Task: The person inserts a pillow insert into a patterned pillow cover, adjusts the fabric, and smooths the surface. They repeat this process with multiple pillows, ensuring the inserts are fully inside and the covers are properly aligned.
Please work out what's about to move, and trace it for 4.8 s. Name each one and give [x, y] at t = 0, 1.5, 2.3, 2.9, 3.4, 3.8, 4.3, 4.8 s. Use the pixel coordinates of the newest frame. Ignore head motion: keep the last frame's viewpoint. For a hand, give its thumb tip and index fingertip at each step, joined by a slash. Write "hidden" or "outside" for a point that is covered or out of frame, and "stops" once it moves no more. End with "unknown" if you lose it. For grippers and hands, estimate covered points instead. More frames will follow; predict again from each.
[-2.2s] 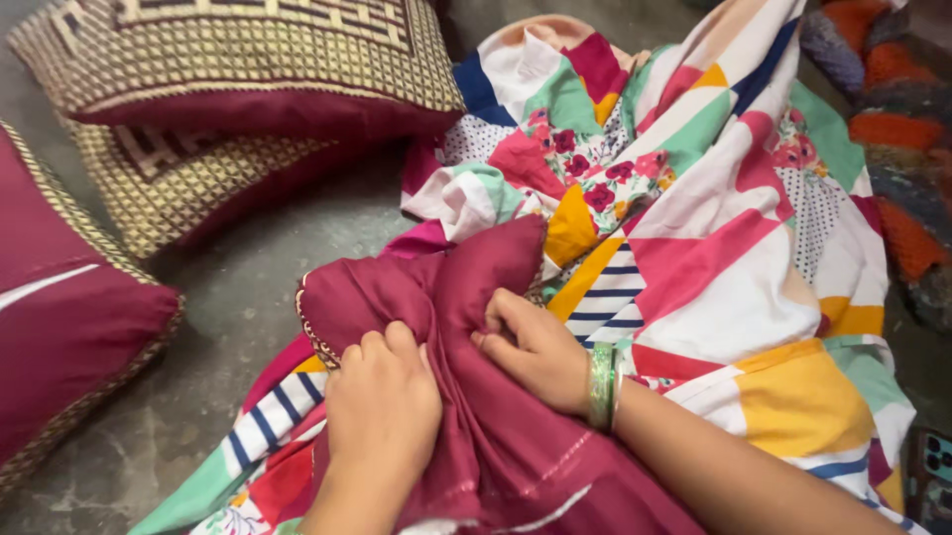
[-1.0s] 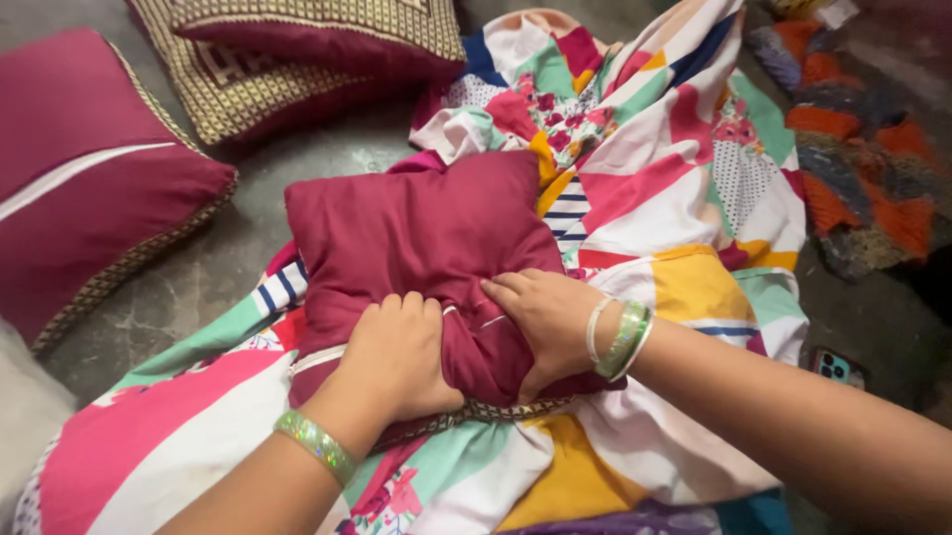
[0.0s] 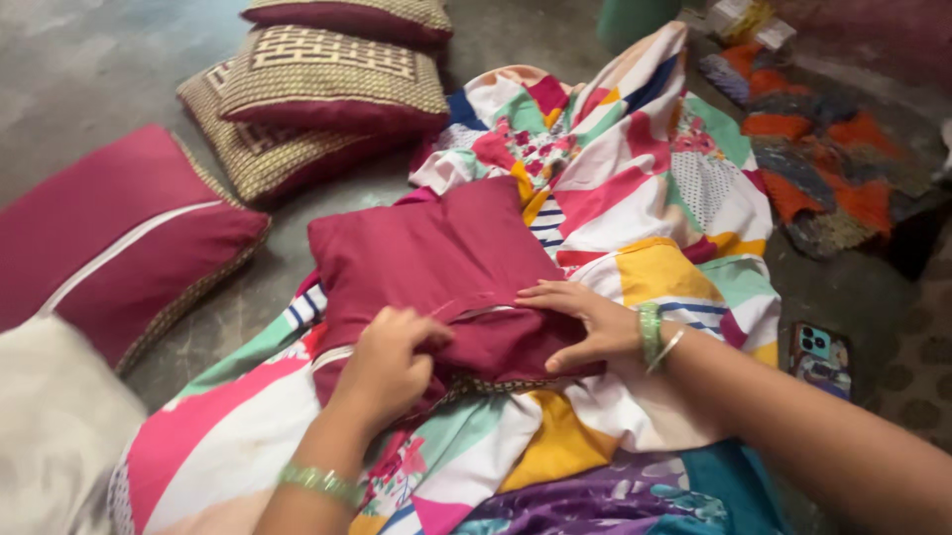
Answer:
maroon cushion with gold patterned front: [443, 290] [427, 290] [423, 283] [436, 282] [433, 282] [426, 277] stops
left hand: [423, 358]/[445, 335] [447, 410]/[425, 319] [387, 390]/[371, 357] [450, 363]/[419, 300] [485, 363]/[448, 303] [425, 332]/[411, 314] [319, 340]/[320, 332] [310, 326]/[304, 324]
right hand: [553, 374]/[518, 303] [514, 386]/[460, 297] [435, 375]/[436, 318] [509, 311]/[526, 263] [490, 325]/[495, 260] [500, 303]/[499, 259] [339, 333]/[331, 318] [346, 325]/[357, 316]

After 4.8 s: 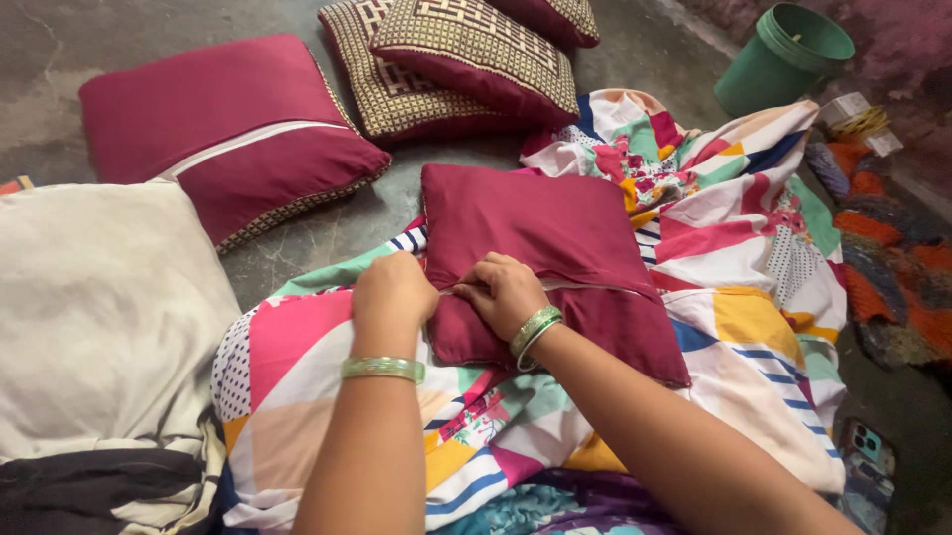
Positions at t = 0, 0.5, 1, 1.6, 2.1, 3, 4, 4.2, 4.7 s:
left hand: [419, 281]/[411, 278] [418, 292]/[423, 282] [420, 291]/[429, 285] [431, 315]/[436, 312] [556, 389]/[563, 279] [535, 361]/[538, 290] [580, 343]/[577, 301] [577, 342]/[570, 304] [568, 348]/[558, 300]
right hand: [457, 291]/[466, 286] [455, 284]/[447, 275] [453, 296]/[440, 288] [583, 291]/[586, 281] [596, 367]/[588, 312] [555, 333]/[576, 303] [606, 333]/[610, 298] [602, 323]/[598, 295] [606, 329]/[603, 307]

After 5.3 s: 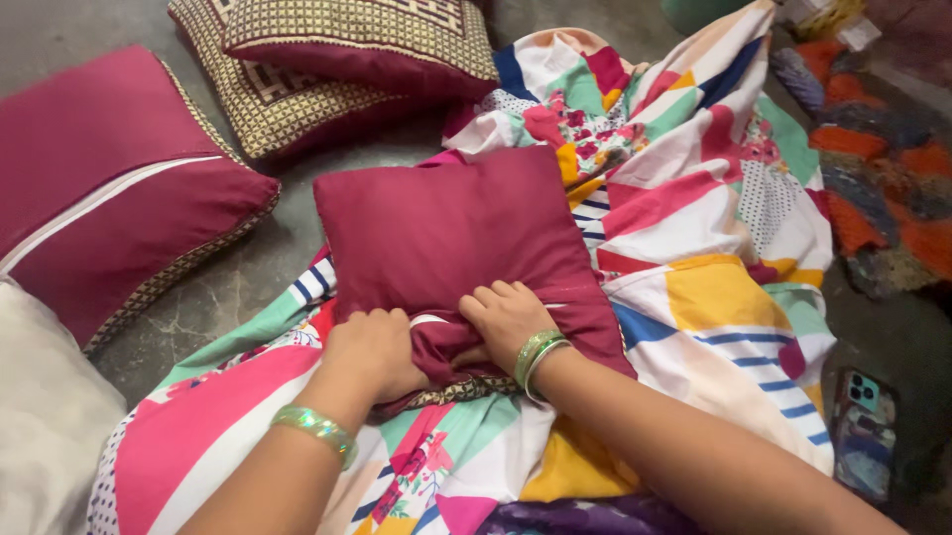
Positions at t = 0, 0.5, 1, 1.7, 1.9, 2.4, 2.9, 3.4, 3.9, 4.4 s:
maroon cushion with gold patterned front: [461, 275] [465, 260] [504, 284] [482, 283] [479, 279] [496, 291] [489, 307] [476, 316] [497, 306] [485, 305]
left hand: [428, 379]/[393, 332] [419, 318]/[414, 307] [630, 344]/[602, 294] [463, 393]/[444, 355] [459, 381]/[444, 347] [481, 394]/[468, 343] [489, 326]/[443, 239] [482, 320]/[449, 255] [492, 298]/[440, 263] [453, 273]/[361, 234]
right hand: [459, 366]/[472, 315] [473, 308]/[485, 279] [639, 222]/[622, 184] [497, 418]/[486, 334] [492, 403]/[482, 326] [503, 408]/[510, 333] [517, 311]/[517, 203] [497, 302]/[499, 233] [508, 275]/[538, 215] [513, 242]/[573, 192]

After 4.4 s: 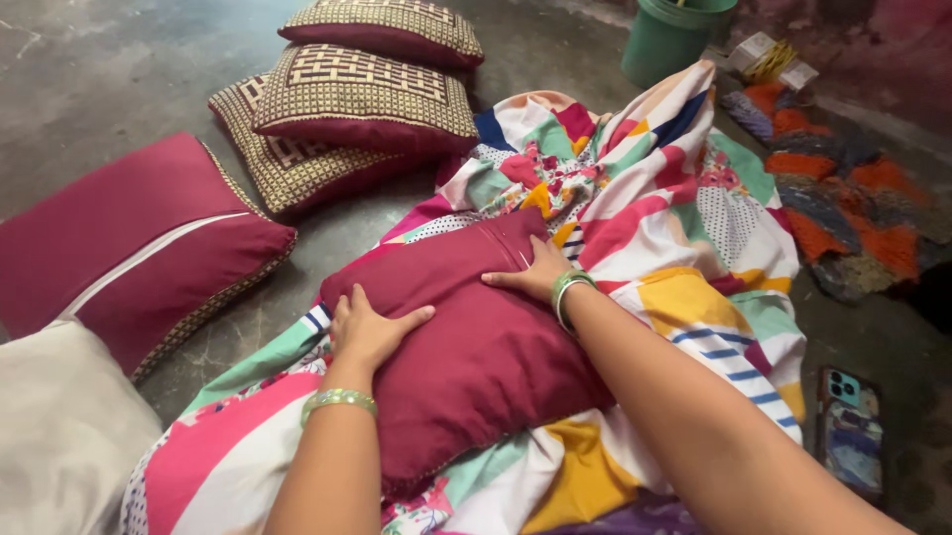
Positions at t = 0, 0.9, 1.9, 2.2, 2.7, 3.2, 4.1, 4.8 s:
maroon cushion with gold patterned front: [464, 342] [477, 352] [466, 366] [486, 369] [480, 366] [465, 363] [460, 379] [465, 355]
left hand: [430, 314]/[347, 285] [436, 331]/[386, 309] [469, 298]/[424, 283] [472, 312]/[433, 303] [442, 339]/[411, 334] [435, 333]/[386, 314] [475, 450]/[418, 358] [459, 407]/[423, 369]
right hand: [485, 282]/[539, 234] [486, 300]/[525, 250] [464, 308]/[452, 267] [466, 309]/[459, 279] [464, 325]/[469, 298] [439, 333]/[448, 287] [506, 413]/[470, 328] [484, 395]/[482, 349]

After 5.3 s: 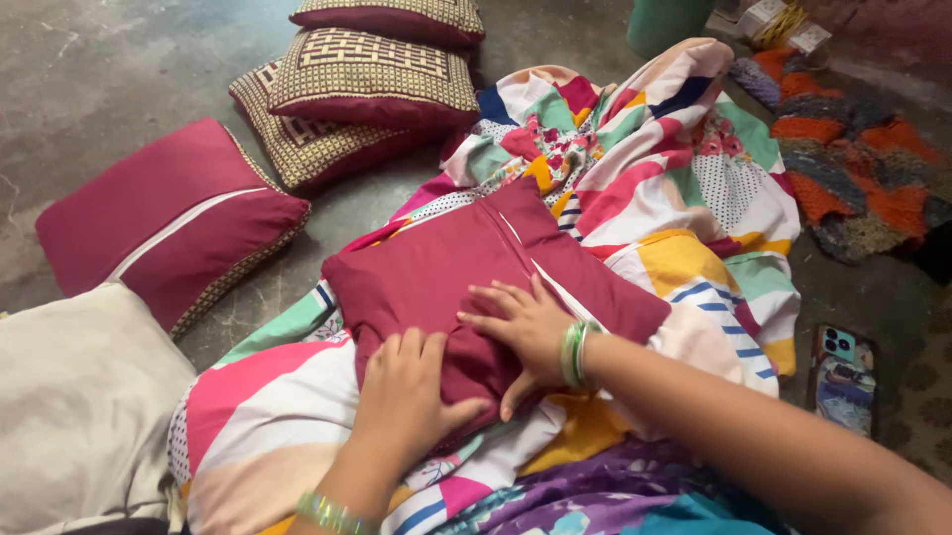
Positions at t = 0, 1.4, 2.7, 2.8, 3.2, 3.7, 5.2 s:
maroon cushion with gold patterned front: [473, 305] [475, 283] [484, 289] [482, 290] [493, 288] [477, 298] [481, 291]
left hand: [482, 407]/[439, 342] [468, 390]/[454, 367] [545, 378]/[514, 286] [539, 381]/[510, 295] [544, 355]/[521, 308] [583, 374]/[570, 310] [567, 367]/[571, 315]
right hand: [512, 420]/[459, 312] [493, 404]/[473, 345] [586, 268]/[578, 267] [591, 277]/[588, 278] [582, 305]/[600, 303] [594, 294]/[613, 293] [610, 318]/[611, 310]

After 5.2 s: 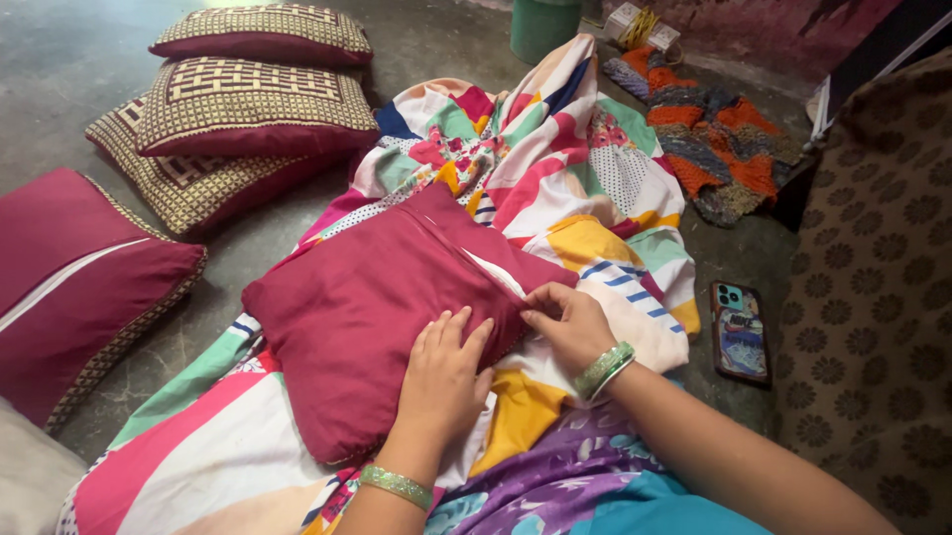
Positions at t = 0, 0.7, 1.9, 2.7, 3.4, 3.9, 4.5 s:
left hand: [490, 373]/[487, 320] [516, 318]/[520, 284] [506, 324]/[508, 317] [504, 294]/[495, 283] [472, 278]/[464, 271] [479, 223]/[450, 230] [368, 291]/[336, 262]
right hand: [527, 317]/[527, 308] [535, 312]/[533, 303] [535, 329]/[530, 316] [533, 317]/[539, 308] [502, 297]/[480, 276] [500, 290]/[491, 282] [491, 303]/[458, 272]

